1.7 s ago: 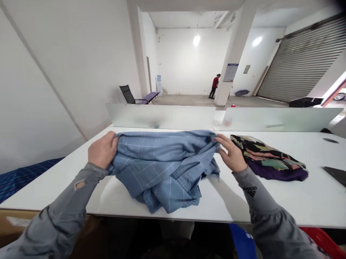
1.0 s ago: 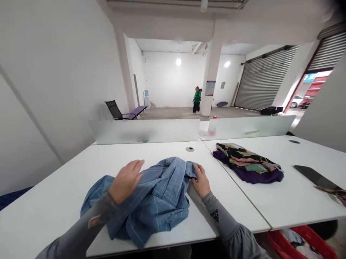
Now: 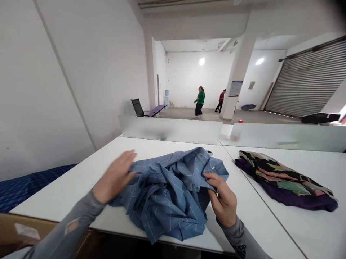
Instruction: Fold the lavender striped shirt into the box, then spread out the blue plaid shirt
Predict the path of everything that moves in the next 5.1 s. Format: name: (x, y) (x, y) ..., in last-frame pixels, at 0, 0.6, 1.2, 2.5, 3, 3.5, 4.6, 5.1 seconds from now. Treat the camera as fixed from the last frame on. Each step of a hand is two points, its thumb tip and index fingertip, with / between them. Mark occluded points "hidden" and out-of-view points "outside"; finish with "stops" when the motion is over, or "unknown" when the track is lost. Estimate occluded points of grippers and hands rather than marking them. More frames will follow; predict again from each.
blue plaid shirt: (170, 193) (172, 193) (160, 196) (177, 187) (205, 169) (188, 184) (182, 182) (185, 183)
left hand: (132, 171)/(136, 156) (160, 155)/(163, 154) (146, 152)/(150, 151) (137, 171)/(141, 163) (128, 120)/(131, 120) (108, 110)/(112, 113) (150, 207)/(149, 206) (142, 192)/(147, 190)
right hand: (210, 188)/(206, 185) (202, 192)/(215, 172) (188, 184)/(191, 188) (218, 190)/(211, 177) (292, 141)/(289, 128) (280, 144)/(270, 134) (236, 209)/(234, 213) (240, 165)/(240, 158)

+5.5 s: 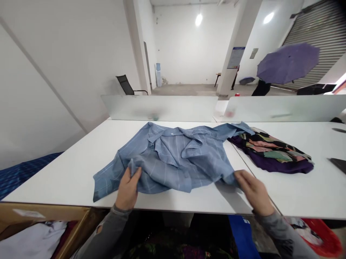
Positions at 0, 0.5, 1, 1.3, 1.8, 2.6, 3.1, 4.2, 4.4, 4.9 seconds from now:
blue plaid shirt: (176, 158) (179, 183) (175, 172) (169, 171) (173, 167) (173, 170) (172, 174) (177, 167) stops
left hand: (143, 170)/(143, 163) (130, 174)/(128, 165) (110, 133)/(112, 133) (122, 132)/(123, 130) (154, 123)/(154, 121) (152, 151)/(150, 146) (155, 145)/(156, 141) (172, 222)/(177, 203) (168, 209)/(167, 210) (173, 212)/(170, 211)
right hand: (234, 175)/(231, 174) (223, 172)/(223, 177) (183, 163)/(173, 159) (178, 160)/(168, 157) (174, 161)/(170, 156) (178, 154)/(180, 146) (197, 144)/(196, 141) unknown

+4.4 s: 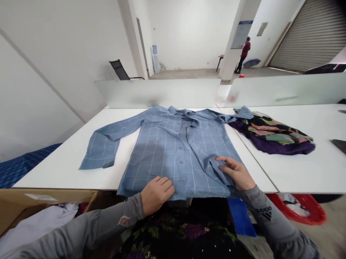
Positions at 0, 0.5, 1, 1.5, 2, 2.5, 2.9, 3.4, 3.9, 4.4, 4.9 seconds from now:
blue plaid shirt: (180, 153) (180, 153) (181, 153) (174, 142) (176, 143) (172, 140) (175, 144) (174, 146) (178, 149) (181, 152) (179, 152)
left hand: (172, 190)/(171, 190) (177, 192)/(174, 191) (179, 146)/(180, 148) (181, 152)/(180, 155) (182, 152)/(181, 154) (190, 165)/(191, 158) (186, 162)/(184, 163) (185, 162)/(184, 163) (185, 158)/(190, 147) (187, 163)/(186, 162) (182, 156)/(181, 156)
right hand: (219, 164)/(216, 158) (198, 192)/(190, 182) (188, 134)/(185, 136) (178, 112)/(179, 110) (193, 107)/(195, 109) unknown

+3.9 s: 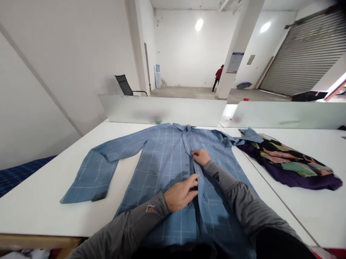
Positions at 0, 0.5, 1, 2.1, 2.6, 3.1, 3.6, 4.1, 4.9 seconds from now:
blue plaid shirt: (184, 176) (187, 179) (185, 179) (183, 181) (182, 170) (183, 174) (190, 180) (193, 185) (197, 195)
left hand: (195, 192)/(200, 178) (196, 197)/(194, 194) (190, 187)/(187, 186) (181, 166)/(177, 171) (192, 180)/(189, 184) (194, 187)/(198, 191) (199, 193)/(191, 192) (175, 244)/(185, 233) outside
right hand: (191, 156)/(191, 157) (186, 159)/(184, 156) (188, 162)/(190, 157) (185, 157)/(182, 153) unknown

